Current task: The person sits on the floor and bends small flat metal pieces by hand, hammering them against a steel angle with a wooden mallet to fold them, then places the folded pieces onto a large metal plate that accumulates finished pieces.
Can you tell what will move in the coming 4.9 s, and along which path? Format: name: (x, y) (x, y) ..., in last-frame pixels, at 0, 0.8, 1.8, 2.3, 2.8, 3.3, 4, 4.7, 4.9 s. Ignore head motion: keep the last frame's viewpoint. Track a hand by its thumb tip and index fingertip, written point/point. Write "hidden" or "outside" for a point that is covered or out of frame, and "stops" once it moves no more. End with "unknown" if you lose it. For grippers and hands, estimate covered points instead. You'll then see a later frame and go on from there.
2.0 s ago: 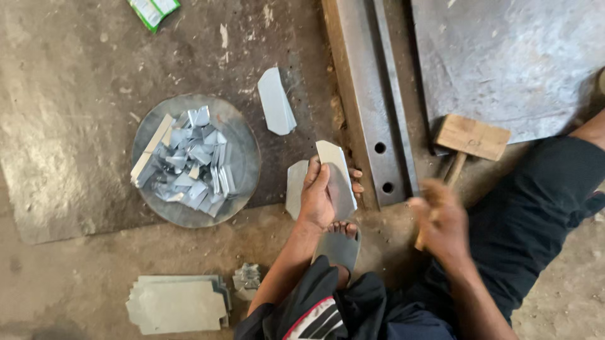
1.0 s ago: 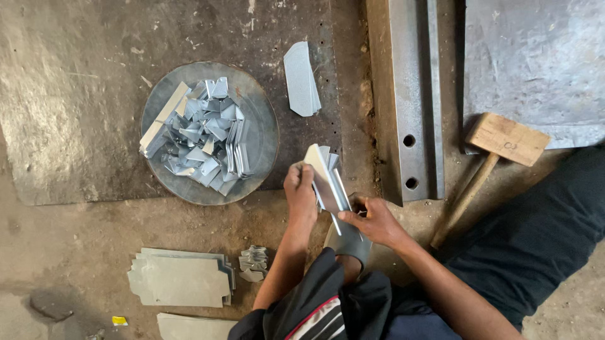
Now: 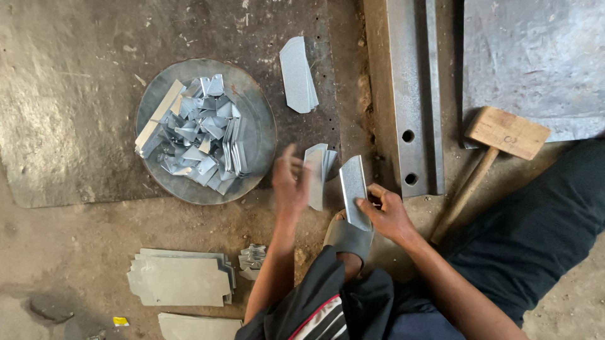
small folded metal piece: (355, 193) (343, 187) (363, 188) (368, 191) (357, 185) (321, 175) hidden hidden hidden
small folded metal piece: hidden (334, 196) (309, 175) (308, 171) (302, 184) (291, 173) stops
small folded metal piece: hidden hidden hidden hidden hidden hidden (325, 171) (319, 189) (344, 181)
left hand: (310, 165)/(295, 148) (334, 172)/(336, 182) (300, 165)/(287, 158) (327, 194)/(318, 196) (309, 188)/(291, 168) (288, 177)/(288, 159) (339, 185)/(322, 156) (318, 183)/(320, 181) (337, 188)/(341, 169)
right hand: (359, 200)/(360, 199) (356, 200)/(363, 211) (366, 206)/(368, 201) (370, 204)/(373, 202) (360, 201)/(363, 199) (333, 209)/(339, 196) (349, 201)/(349, 201) (349, 195)/(352, 191) (350, 189)/(350, 180)

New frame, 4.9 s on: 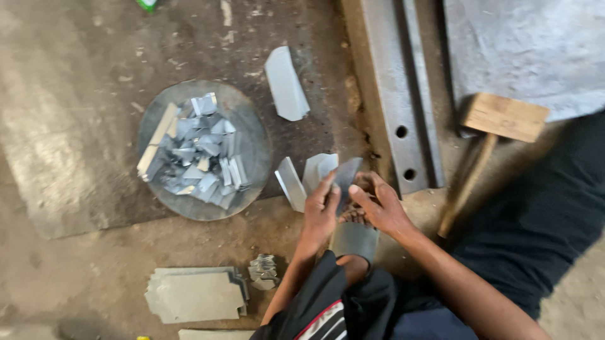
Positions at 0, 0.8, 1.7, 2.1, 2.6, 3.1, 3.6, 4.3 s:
small folded metal piece: (345, 183) (394, 211) (334, 181) (329, 182) (323, 168) hidden hidden hidden
left hand: (339, 191)/(341, 171) (378, 217)/(390, 198) (293, 192)/(274, 176) (302, 190)/(294, 175) (330, 189)/(321, 165) (320, 127)/(306, 114) (296, 97)/(265, 67) (296, 100)/(260, 71)
right hand: (352, 190)/(352, 181) (394, 208)/(392, 197) (348, 198)/(354, 198) (338, 193)/(346, 195) (351, 201)/(361, 203) (365, 224)/(369, 218) (396, 229)/(397, 223) (389, 225)/(392, 224)

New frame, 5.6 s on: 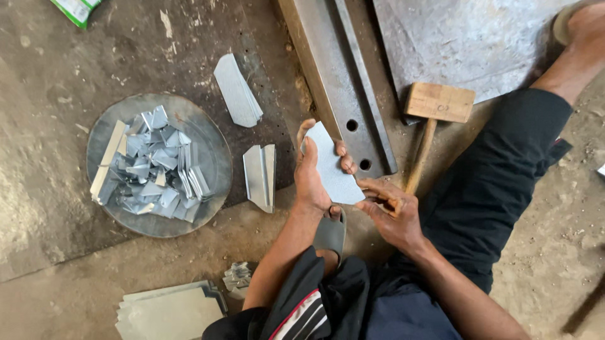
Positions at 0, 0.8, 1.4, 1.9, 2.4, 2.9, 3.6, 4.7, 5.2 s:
wooden mallet: (433, 120) (433, 120) (441, 115) (393, 86) (417, 84) (443, 167) (376, 153) (474, 104) (357, 94)
thin bunch of small metal pieces: (332, 165) (322, 138) (327, 128) (332, 118) (332, 117) (330, 117) (326, 111) (332, 117) (331, 119)
left hand: (305, 141)/(312, 125) (306, 125)/(316, 137) (312, 109)/(321, 118) (317, 100)/(328, 112) (317, 103)/(327, 115) (314, 102)/(325, 112) (315, 102)/(325, 112) (319, 101)/(325, 119) (317, 97)/(327, 107)
right hand: (357, 203)/(360, 181) (369, 173)/(372, 165) (421, 160)/(418, 177) (405, 167)/(394, 176) (406, 170)/(398, 191) (405, 205)/(398, 208) (391, 218)/(393, 232) (402, 177)/(403, 188) (377, 160)/(387, 175)

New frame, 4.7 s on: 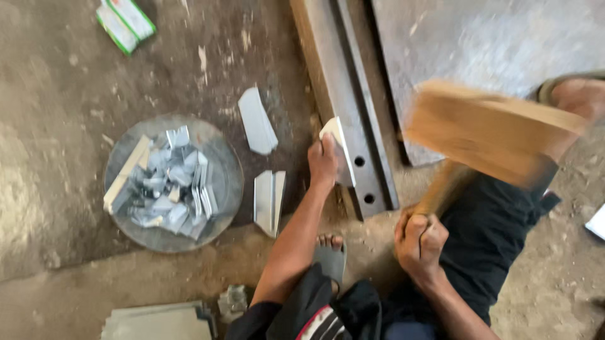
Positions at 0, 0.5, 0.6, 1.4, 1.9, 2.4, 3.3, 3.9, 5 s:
wooden mallet: (471, 153) (365, 134) (402, 124) (513, 170) (407, 169) (414, 159) (381, 132) (393, 150) (396, 161)
thin bunch of small metal pieces: (338, 152) (338, 154) (339, 152) (339, 143) (338, 143) (342, 151) (346, 149) (347, 149) (346, 141)
left hand: (327, 136)/(331, 154) (326, 133)/(335, 143) (327, 131)/(334, 145) (326, 127)/(320, 111) (326, 128)/(322, 115) (332, 135)/(327, 119) (335, 133)/(330, 117) (338, 139)/(330, 119) (343, 130)/(334, 109)
right hand: (402, 214)/(403, 225) (379, 196)/(387, 211) (398, 194)/(391, 217) (431, 228)/(416, 237) (407, 233)/(401, 249) (422, 219)/(408, 227) (394, 187)/(398, 213) (405, 203)/(403, 225) (409, 217)/(409, 236)

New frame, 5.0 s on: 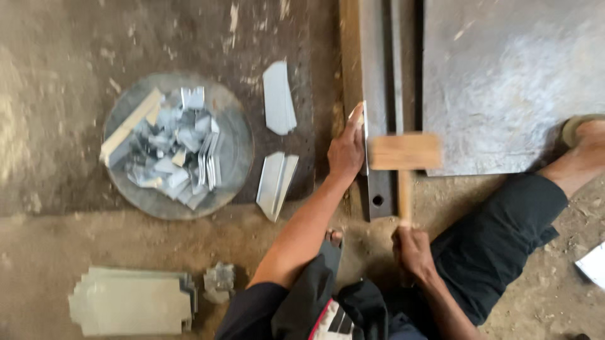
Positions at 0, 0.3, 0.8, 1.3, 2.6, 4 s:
wooden mallet: (406, 169) (410, 163) (451, 138) (520, 130) (405, 177) (432, 188)
thin bunch of small metal pieces: (363, 139) (363, 139) (365, 140) (367, 139) (353, 148) (351, 145)
left hand: (361, 126)/(359, 104) (363, 133)/(360, 106) (362, 129)/(359, 105) (362, 131)/(358, 107) (346, 132)/(350, 134) (343, 129)/(349, 132)
right hand: (406, 226)/(401, 245) (409, 218)/(403, 234) (421, 196)/(412, 215) (450, 182)/(436, 190) (398, 233)/(395, 255) (406, 240)/(399, 253)

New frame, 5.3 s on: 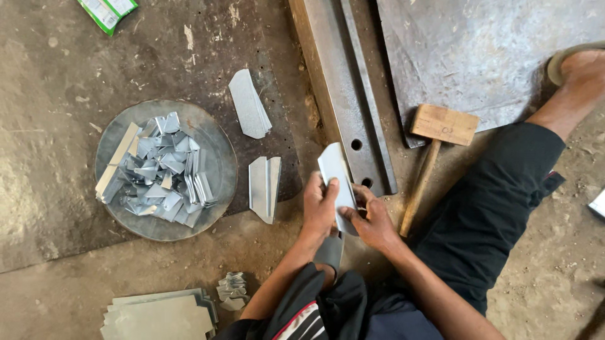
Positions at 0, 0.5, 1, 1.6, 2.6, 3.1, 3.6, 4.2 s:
thin bunch of small metal pieces: (337, 187) (337, 198) (333, 202) (334, 220) (259, 187) stops
small flat metal blank: (250, 104) (250, 104) (250, 104) (250, 104) (250, 104) (251, 99) (253, 103) (354, 182)
left hand: (333, 181)/(333, 188) (261, 173)/(261, 182) (327, 196)/(321, 184) (270, 178)/(278, 183) (254, 179)/(238, 166) (264, 114)/(237, 91) (261, 109)/(249, 106) (358, 193)/(356, 169)
right hand: (342, 209)/(347, 188) (349, 213)/(348, 210) (344, 212)/(351, 218) (336, 228)/(347, 228) (338, 228)/(344, 230) (345, 228)/(350, 232) (349, 227)/(351, 230) (374, 194)/(372, 181)

